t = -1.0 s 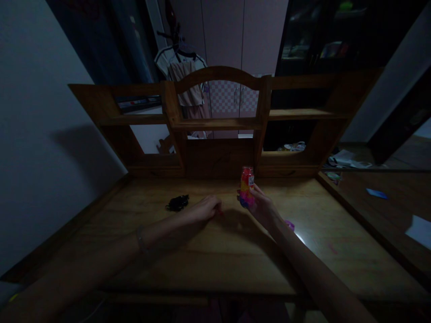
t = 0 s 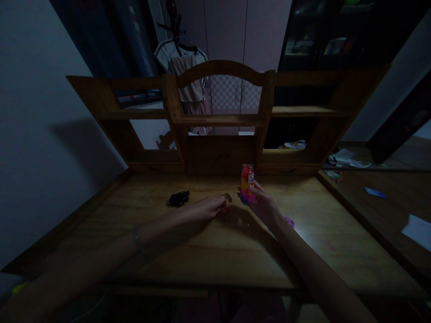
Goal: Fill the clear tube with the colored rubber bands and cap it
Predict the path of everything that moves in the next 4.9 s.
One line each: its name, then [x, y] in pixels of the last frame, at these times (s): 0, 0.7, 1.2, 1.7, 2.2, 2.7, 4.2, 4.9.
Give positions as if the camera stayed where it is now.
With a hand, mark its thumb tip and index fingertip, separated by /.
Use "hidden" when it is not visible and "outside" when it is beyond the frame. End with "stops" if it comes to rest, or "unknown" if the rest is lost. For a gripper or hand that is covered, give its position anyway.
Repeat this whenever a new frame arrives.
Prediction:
clear tube with label: [247, 184] [237, 191] [234, 193] [235, 195] [234, 198] [236, 199] [238, 193] [237, 192]
red rubber bands: [227, 209] [217, 173] [225, 183] [227, 182] [228, 190] hidden [232, 183] hidden
left hand: [223, 210]/[230, 207] [217, 175]/[218, 175] [225, 184]/[228, 183] [227, 180]/[229, 181] [230, 188]/[229, 190] [223, 199]/[236, 199] [232, 177]/[233, 178] [227, 161]/[234, 172]
right hand: [249, 188]/[247, 181] [239, 198]/[237, 187] [235, 203]/[234, 189] [235, 203]/[233, 190] [235, 205]/[232, 191] [235, 206]/[232, 192] [238, 198]/[236, 187] [238, 199]/[236, 186]

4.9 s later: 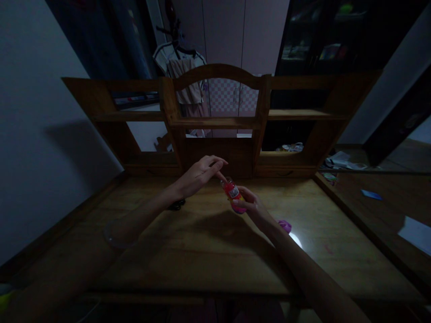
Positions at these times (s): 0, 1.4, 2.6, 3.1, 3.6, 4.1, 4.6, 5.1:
clear tube with label: [234, 196] hidden [229, 200] [221, 206] [196, 199] [192, 196] [210, 192] [213, 192]
bunch of black rubber bands: [176, 205] [176, 205] [176, 205] [178, 200] [176, 202] [175, 195] [196, 186] [205, 183]
left hand: [222, 164]/[230, 175] [227, 185]/[229, 186] unknown
right hand: [234, 202]/[232, 189] [232, 206]/[229, 193] [230, 205]/[227, 194] [224, 214]/[220, 200] [198, 206]/[193, 197] [194, 203]/[192, 191] [207, 198]/[209, 187] [211, 197]/[212, 185]

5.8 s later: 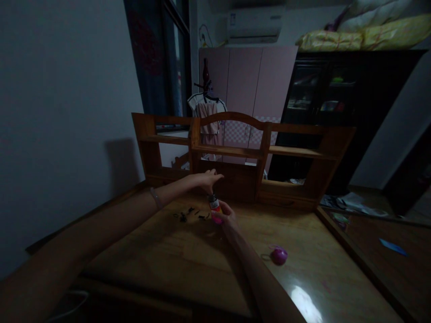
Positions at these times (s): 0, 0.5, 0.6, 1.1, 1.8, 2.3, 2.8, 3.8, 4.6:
clear tube with label: [215, 209] [216, 209] [217, 208] [219, 206] [218, 207] [222, 205] [224, 205] [224, 205] [219, 208]
left hand: [211, 196]/[224, 178] [213, 200]/[222, 190] [213, 198]/[220, 191] [213, 192]/[215, 189] [215, 197]/[218, 188] [212, 191]/[215, 188] [203, 216]/[203, 216] [196, 227]/[201, 226] [213, 197]/[215, 194]
right hand: [213, 213]/[216, 201] [214, 212]/[216, 199] [215, 211]/[217, 199] [217, 210]/[219, 198] [216, 210]/[218, 199] [221, 208]/[223, 198] [223, 207]/[225, 199] [222, 207]/[225, 199] [217, 213]/[219, 202]

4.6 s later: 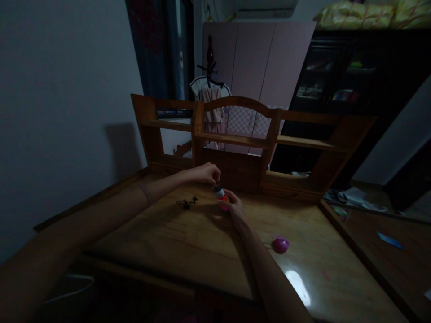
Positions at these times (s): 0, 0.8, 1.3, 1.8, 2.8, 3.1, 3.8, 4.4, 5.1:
small clump of black rubber bands: [186, 205] [186, 205] [186, 205] [186, 205] [186, 205] [188, 202] [190, 200] [212, 186] [213, 185]
left hand: [216, 186]/[218, 183] [217, 182]/[220, 180] [214, 191]/[215, 184] [217, 182]/[214, 180] [196, 203]/[201, 197] [183, 210]/[192, 202] [191, 201]/[192, 199] [211, 187]/[212, 185] [212, 184]/[215, 183]

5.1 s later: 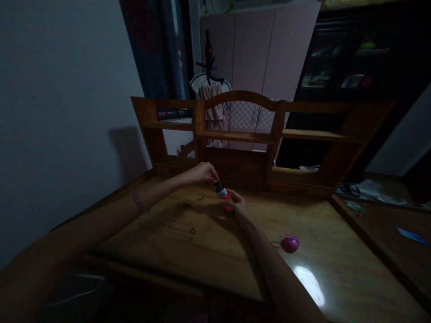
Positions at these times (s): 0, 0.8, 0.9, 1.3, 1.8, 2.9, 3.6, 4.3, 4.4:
left hand: [216, 183]/[219, 182] [218, 184]/[220, 182] [217, 185]/[219, 181] [217, 188]/[217, 179] [215, 191]/[217, 187] [212, 194]/[214, 190] [189, 203]/[191, 200] [198, 196]/[198, 198] [200, 197]/[200, 198]

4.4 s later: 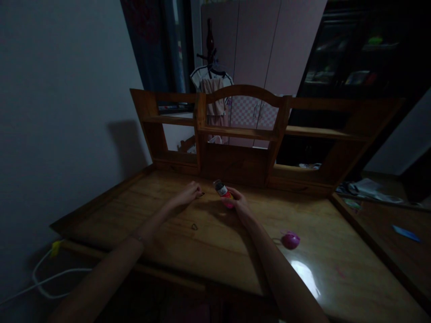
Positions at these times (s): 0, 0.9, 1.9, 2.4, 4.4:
single black rubber band: [194, 226] [195, 227] [197, 228] [200, 214] hidden
left hand: [201, 193]/[201, 195] [195, 221]/[199, 226] [197, 226]/[196, 228] [198, 215]/[198, 219] unknown

